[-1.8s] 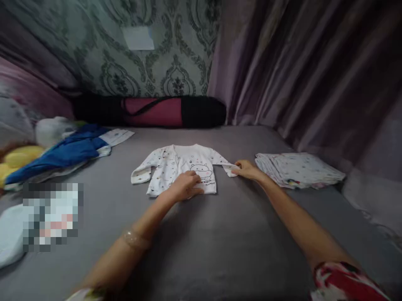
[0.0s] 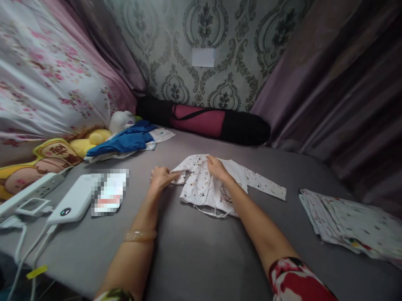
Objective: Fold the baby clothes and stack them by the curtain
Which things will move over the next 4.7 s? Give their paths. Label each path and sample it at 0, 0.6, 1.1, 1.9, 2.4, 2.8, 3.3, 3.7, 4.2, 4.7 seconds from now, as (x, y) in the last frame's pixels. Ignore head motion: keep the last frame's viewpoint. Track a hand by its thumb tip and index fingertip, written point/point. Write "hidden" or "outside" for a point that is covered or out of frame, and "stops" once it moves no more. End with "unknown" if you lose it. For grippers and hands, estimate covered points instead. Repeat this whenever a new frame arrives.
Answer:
left hand: (179, 175)/(171, 178) (154, 167)/(153, 162) (161, 156)/(160, 156) (189, 163)/(191, 158) (164, 158)/(162, 153) (167, 161)/(166, 156) (208, 196)/(207, 194) (206, 217)/(206, 217) (188, 185)/(188, 180) (207, 197)/(205, 197)
right hand: (209, 159)/(206, 156) (189, 164)/(194, 157) (192, 166)/(195, 155) (191, 165)/(194, 156) (191, 166)/(194, 156) (217, 168)/(214, 164) (215, 204)/(213, 196) (224, 222)/(222, 220) (221, 185)/(219, 183) (217, 198)/(217, 199)

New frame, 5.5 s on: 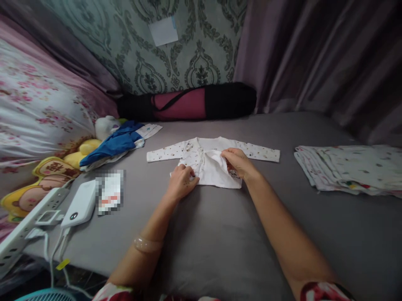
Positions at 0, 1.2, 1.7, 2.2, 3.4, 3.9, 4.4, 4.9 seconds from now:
left hand: (197, 178)/(193, 177) (216, 188)/(217, 185) (179, 178)/(178, 186) (183, 183)/(182, 187) (187, 156)/(194, 155) (173, 155)/(177, 155) (186, 162)/(185, 164) (183, 167)/(184, 166)
right hand: (221, 157)/(220, 157) (210, 163)/(207, 164) (241, 166)/(244, 171) (234, 178)/(240, 185) (215, 156)/(215, 161) (203, 151)/(204, 149) (202, 151)/(201, 148) (208, 146)/(207, 142)

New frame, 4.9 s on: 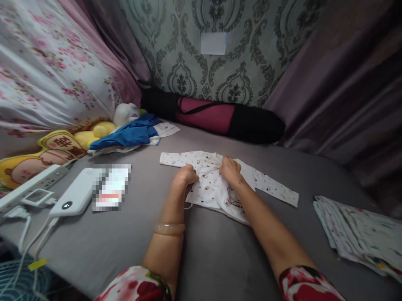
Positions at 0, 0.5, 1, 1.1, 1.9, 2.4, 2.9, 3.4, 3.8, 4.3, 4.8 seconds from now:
left hand: (195, 180)/(195, 180) (195, 174)/(196, 174) (196, 186)/(192, 188) (196, 182)/(192, 186) (191, 184)/(192, 182) (186, 163)/(186, 160) (171, 160)/(164, 157) (175, 158)/(171, 157) (192, 191)/(188, 195) (189, 195)/(188, 190) (207, 179)/(207, 180)
right hand: (226, 165)/(224, 161) (221, 164)/(217, 164) (221, 162)/(219, 159) (218, 162)/(219, 160) (225, 168)/(223, 162) (217, 157)/(217, 154) (200, 166)/(205, 158) (197, 189)/(201, 175) (201, 186)/(202, 174) (197, 189)/(200, 174) (217, 189)/(216, 188)

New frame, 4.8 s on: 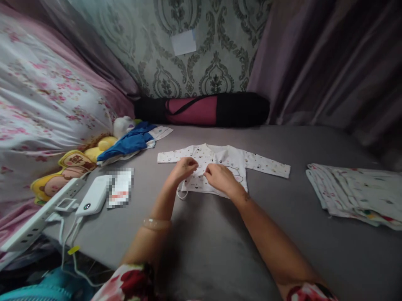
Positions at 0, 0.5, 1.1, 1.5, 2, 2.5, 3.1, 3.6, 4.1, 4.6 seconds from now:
left hand: (197, 167)/(198, 168) (213, 164)/(211, 167) (212, 165)/(211, 166) (207, 161)/(208, 159) (214, 157)/(212, 152) (211, 155)/(213, 153) (213, 155)/(215, 156) (221, 177)/(223, 171) (218, 186)/(222, 175) (240, 197)/(243, 193)
right hand: (206, 174)/(206, 174) (210, 183)/(211, 179) (220, 180)/(216, 180) (213, 183)/(209, 181) (210, 189)/(207, 179) (208, 192)/(206, 178) (208, 192)/(203, 188) (241, 197)/(240, 187) (244, 200)/(241, 200) (251, 167)/(245, 166)

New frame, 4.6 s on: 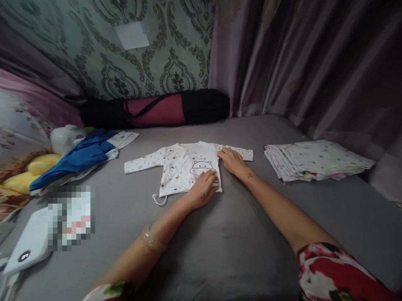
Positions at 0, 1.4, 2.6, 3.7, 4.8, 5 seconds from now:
white printed long-sleeved baby shirt: (191, 167) (186, 167) (178, 167) (186, 168) (190, 167) (190, 167)
left hand: (217, 187)/(220, 181) (168, 196)/(159, 185) (131, 174)/(130, 172) (162, 164)/(161, 168) (161, 164)/(160, 168) (166, 163)/(164, 166)
right hand: (223, 157)/(218, 157) (196, 209)/(187, 191) (189, 198)/(189, 198) (164, 192)/(167, 192) (163, 193)/(161, 193) (166, 192)/(164, 194)

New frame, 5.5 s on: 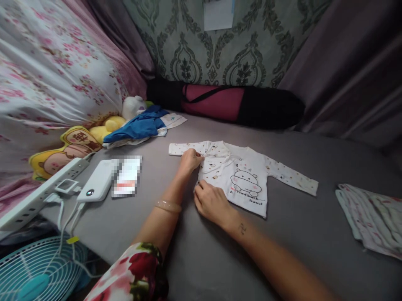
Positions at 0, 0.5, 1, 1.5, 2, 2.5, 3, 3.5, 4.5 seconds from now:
white printed long-sleeved baby shirt: (235, 175) (233, 173) (235, 174) (228, 170) stops
left hand: (202, 159)/(200, 160) (215, 161)/(219, 158) (218, 157)/(219, 161) (259, 168)/(263, 165) (280, 183)/(272, 164) (257, 166)/(249, 152) (239, 159)/(228, 150) (231, 151)/(222, 145) (265, 171)/(267, 159)
right hand: (196, 193)/(197, 195) (209, 179)/(211, 166) (224, 175)/(220, 164) (313, 182)/(318, 185) (318, 177)/(322, 173) (317, 179)/(319, 177) (315, 179)/(315, 178) (315, 180)/(313, 179) (322, 171)/(325, 164)

